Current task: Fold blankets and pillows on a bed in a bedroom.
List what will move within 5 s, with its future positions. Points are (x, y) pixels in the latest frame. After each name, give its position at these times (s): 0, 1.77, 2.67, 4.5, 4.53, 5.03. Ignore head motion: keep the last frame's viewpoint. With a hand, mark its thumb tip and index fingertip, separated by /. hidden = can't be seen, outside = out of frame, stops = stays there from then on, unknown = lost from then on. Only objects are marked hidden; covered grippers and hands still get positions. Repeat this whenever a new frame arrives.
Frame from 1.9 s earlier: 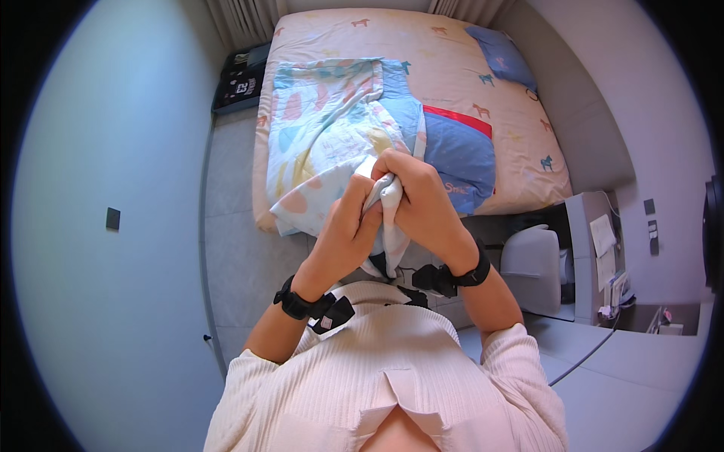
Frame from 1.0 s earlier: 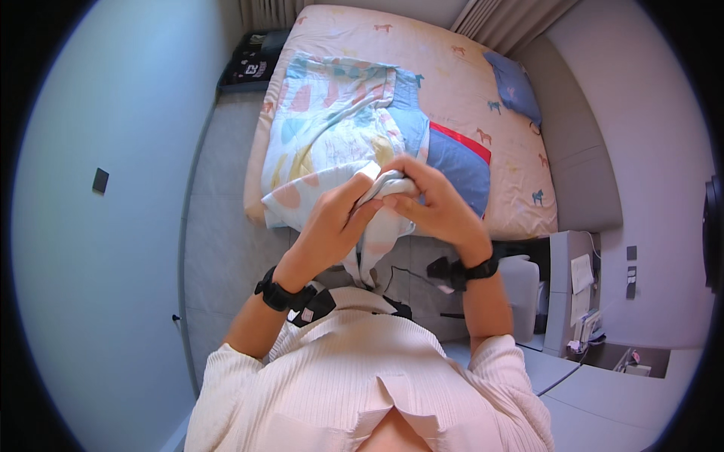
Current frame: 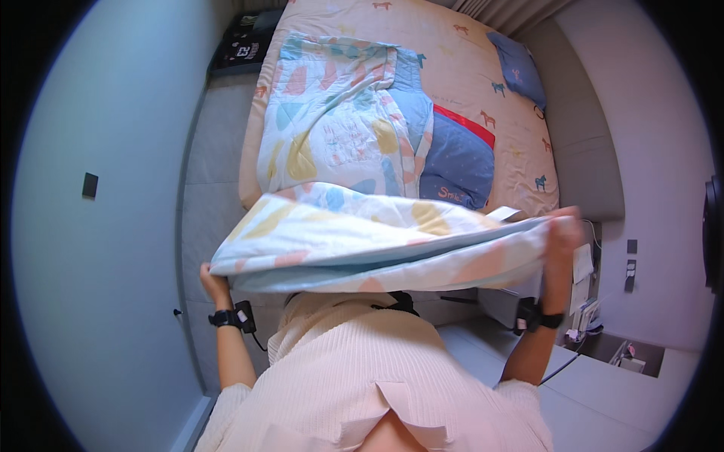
white and blue blanket with pastel shapes: (348, 164) outside (341, 114) (347, 86) stops
right hand: (552, 216)/(551, 226) (679, 148)/(675, 145) (502, 208)/(506, 213) (334, 244)/(333, 211) (339, 241)/(335, 205) (351, 209)/(312, 176)

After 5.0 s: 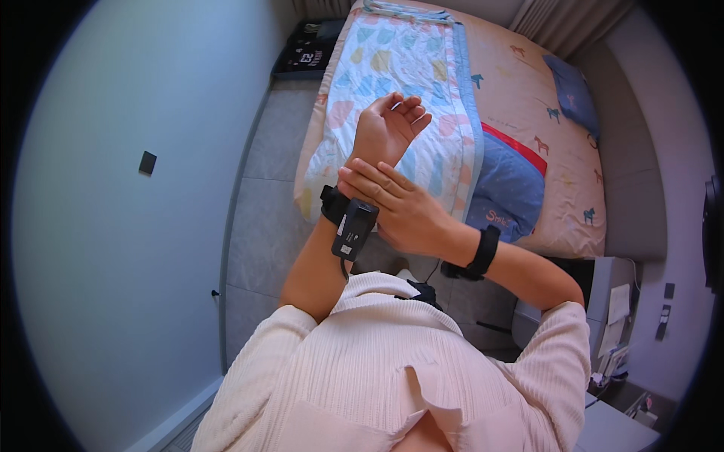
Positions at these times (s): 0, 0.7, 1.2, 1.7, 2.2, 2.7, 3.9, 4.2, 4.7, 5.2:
left hand: (392, 94)/(401, 100) (417, 134)/(437, 119) (446, 216)/(478, 212) (410, 221)/(416, 193) (302, 207)/(293, 204) (213, 198)/(214, 201) (214, 127)/(213, 126) (205, 116)/(206, 113) (212, 67)/(220, 63) (253, 18)/(265, 3)
right hand: (383, 219)/(349, 185) (496, 113)/(475, 82) (468, 124)/(439, 113) (404, 133)/(379, 134) (284, 128)/(280, 128) (204, 176)/(204, 172) (206, 148)/(210, 147) (202, 137)/(206, 135) (214, 83)/(216, 85) outside

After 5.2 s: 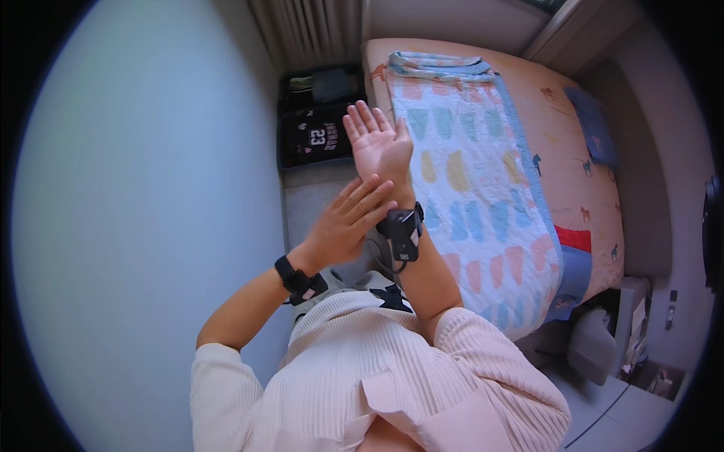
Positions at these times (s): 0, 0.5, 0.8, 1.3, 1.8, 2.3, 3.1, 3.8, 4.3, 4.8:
left hand: (359, 225)/(392, 201) (371, 134)/(383, 102) (388, 118)/(425, 104) (438, 137)/(467, 126) (480, 115)/(500, 113) (489, 116)/(505, 111) (487, 106)/(514, 118) (497, 96)/(523, 111) (541, 44)/(561, 64) (534, 60)/(552, 79)
right hand: (405, 116)/(377, 105) (444, 63)/(424, 54) (452, 57)/(424, 47) (495, 105)/(472, 91) (541, 125)/(530, 105) (559, 138)/(551, 120) (554, 123)/(541, 102) (551, 125)/(540, 114) (505, 64)/(504, 45) (492, 76)/(493, 55)

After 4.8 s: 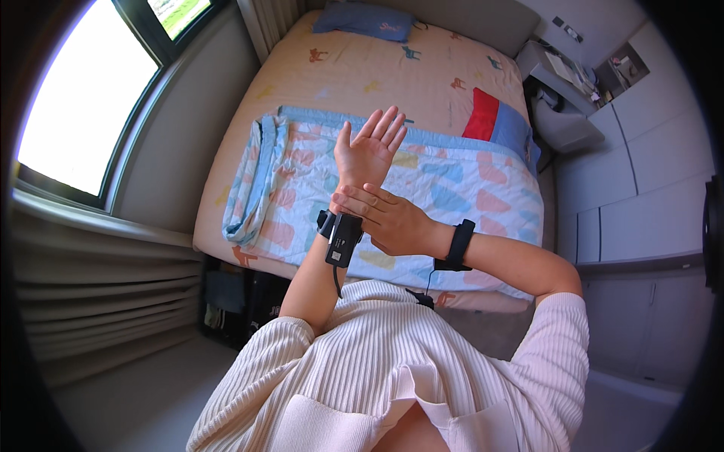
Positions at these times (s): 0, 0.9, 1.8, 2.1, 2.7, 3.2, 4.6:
left hand: (350, 121)/(383, 109) (457, 217)/(459, 196) (440, 224)/(431, 227) (439, 215)/(431, 220) (447, 210)/(438, 196) (444, 212)/(433, 195) (425, 229)/(455, 206)
right hand: (373, 224)/(342, 206) (441, 118)/(440, 108) (405, 202)/(408, 197) (401, 202)/(404, 198) (421, 118)/(411, 115) (422, 119)/(406, 113) (478, 145)/(438, 127)

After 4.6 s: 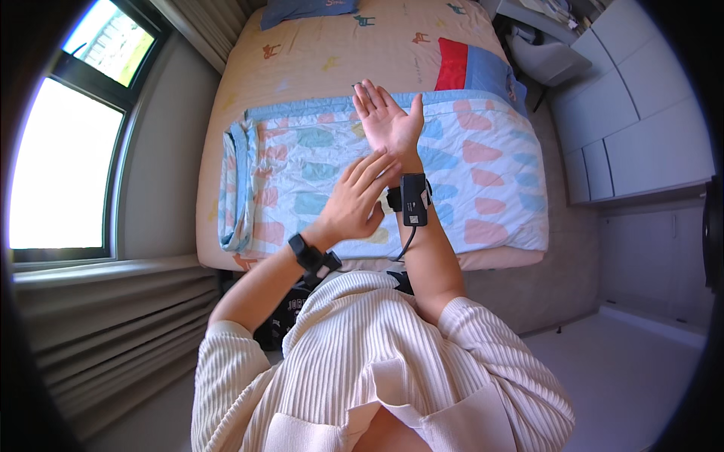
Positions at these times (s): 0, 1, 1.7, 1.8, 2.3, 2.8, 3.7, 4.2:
left hand: (377, 202)/(400, 170) (371, 212)/(408, 192) (376, 212)/(412, 194) (375, 210)/(412, 192) (271, 107)/(311, 84) (303, 129)/(339, 111) (362, 158)/(373, 156) (374, 188)/(377, 183)
right hand: (423, 95)/(377, 88) (418, 118)/(368, 109) (434, 121)/(380, 97) (432, 119)/(378, 96) (333, 173)/(306, 146) (339, 215)/(308, 206) (352, 208)/(326, 205) (329, 225)/(333, 211)

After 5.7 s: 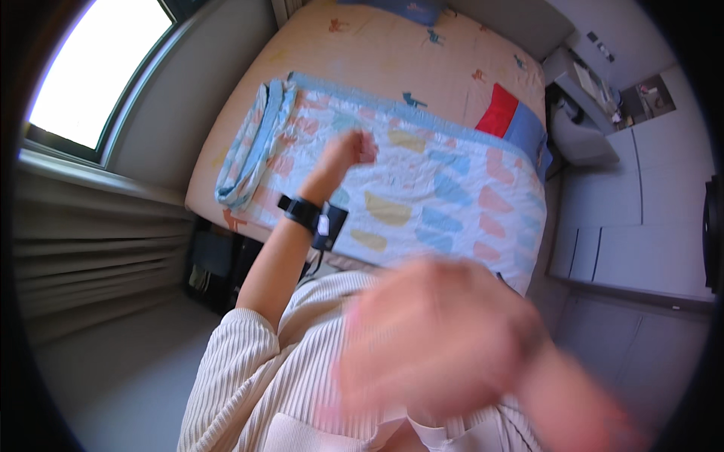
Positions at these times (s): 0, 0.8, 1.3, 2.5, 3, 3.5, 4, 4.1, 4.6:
white and blue blanket with pastel shapes: (394, 179) (394, 179) (394, 179) (343, 164) (363, 147) (414, 160) (448, 185) (444, 186) (461, 178)
left hand: (359, 139)/(368, 144) (351, 98)/(390, 94) (371, 121)/(397, 121) (245, 209)/(234, 200) (260, 189)/(255, 187) (374, 273)/(373, 271) (393, 175)/(371, 180) (390, 179)/(372, 181) (403, 230)/(403, 220)
right hand: (400, 347)/(368, 285) (359, 205)/(329, 184) (372, 216)/(342, 202) (413, 258)/(417, 252) (380, 232)/(385, 229) (372, 215)/(378, 217) (380, 251)/(383, 254) (377, 255)/(381, 259) (405, 204)/(403, 201)

